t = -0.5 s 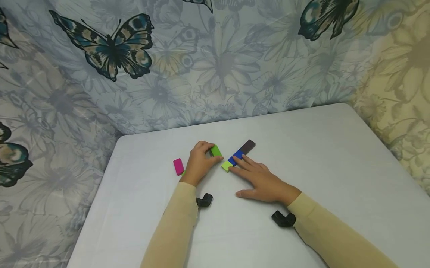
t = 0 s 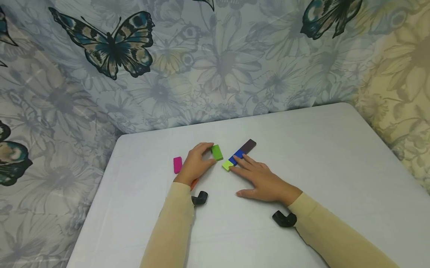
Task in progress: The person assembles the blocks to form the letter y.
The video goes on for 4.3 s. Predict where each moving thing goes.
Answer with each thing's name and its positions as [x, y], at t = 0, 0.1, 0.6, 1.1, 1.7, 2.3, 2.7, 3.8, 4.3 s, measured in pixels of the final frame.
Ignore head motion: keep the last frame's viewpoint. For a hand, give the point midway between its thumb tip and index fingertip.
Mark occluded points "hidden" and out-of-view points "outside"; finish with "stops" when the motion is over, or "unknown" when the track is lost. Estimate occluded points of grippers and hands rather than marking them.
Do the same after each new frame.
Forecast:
left hand: [221, 152] [222, 153] [226, 153] [227, 154] [227, 155] [226, 154] [221, 144] [183, 135] [170, 140]

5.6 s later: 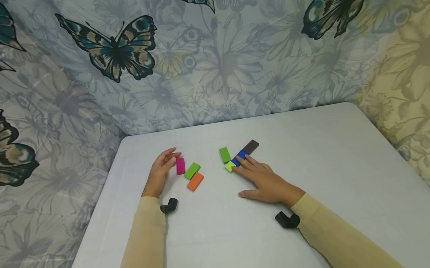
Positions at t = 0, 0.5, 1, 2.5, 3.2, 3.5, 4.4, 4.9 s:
pink block: [181, 166] [181, 166] [180, 165] [175, 160] [176, 158] [177, 157] [183, 153] [189, 149]
left hand: [180, 153] [188, 162] [187, 165] [183, 160] [182, 157] [183, 157] [189, 153] [196, 148]

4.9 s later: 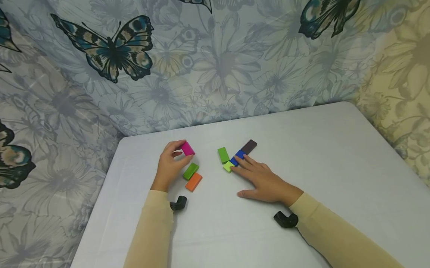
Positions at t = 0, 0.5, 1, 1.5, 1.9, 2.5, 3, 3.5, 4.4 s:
pink block: [187, 149] [197, 146] [202, 144] [208, 142] [209, 137] [216, 139] stops
left hand: [194, 148] [202, 145] [209, 144] [214, 142] [216, 138] [223, 139] [225, 138] [226, 139] [222, 131]

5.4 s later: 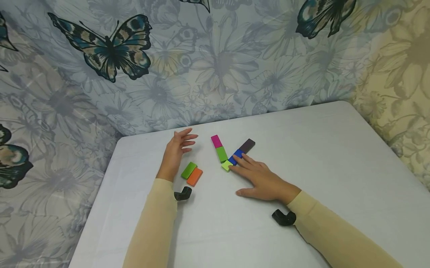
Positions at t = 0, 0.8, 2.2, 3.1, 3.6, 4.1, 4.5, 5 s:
green block: [189, 170] [189, 170] [187, 168] [183, 162] [182, 160] [182, 157] [186, 157] [197, 157]
left hand: [191, 130] [182, 147] [193, 165] [189, 163] [187, 160] [188, 158] [192, 157] [203, 158]

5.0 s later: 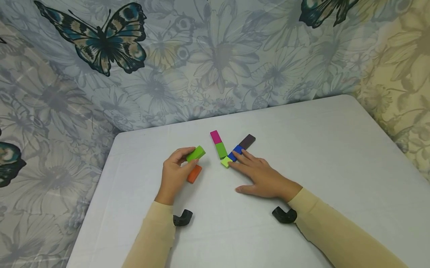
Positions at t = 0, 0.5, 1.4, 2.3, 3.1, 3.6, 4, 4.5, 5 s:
green block: [196, 154] [205, 159] [216, 171] [217, 175] stops
left hand: [202, 155] [212, 159] [223, 171] [221, 174] [220, 172] [219, 171] [212, 160] [192, 152] [181, 150]

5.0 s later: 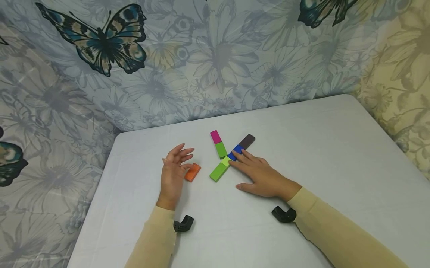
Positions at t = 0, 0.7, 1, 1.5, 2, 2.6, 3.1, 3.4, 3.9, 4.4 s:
orange block: [193, 173] [193, 173] [193, 173] [190, 168] [188, 165] [185, 162] [184, 161] [183, 160] [182, 161] [183, 169]
left hand: [181, 150] [189, 154] [198, 161] [197, 166] [197, 163] [193, 160] [192, 159] [191, 158] [191, 159] [192, 167]

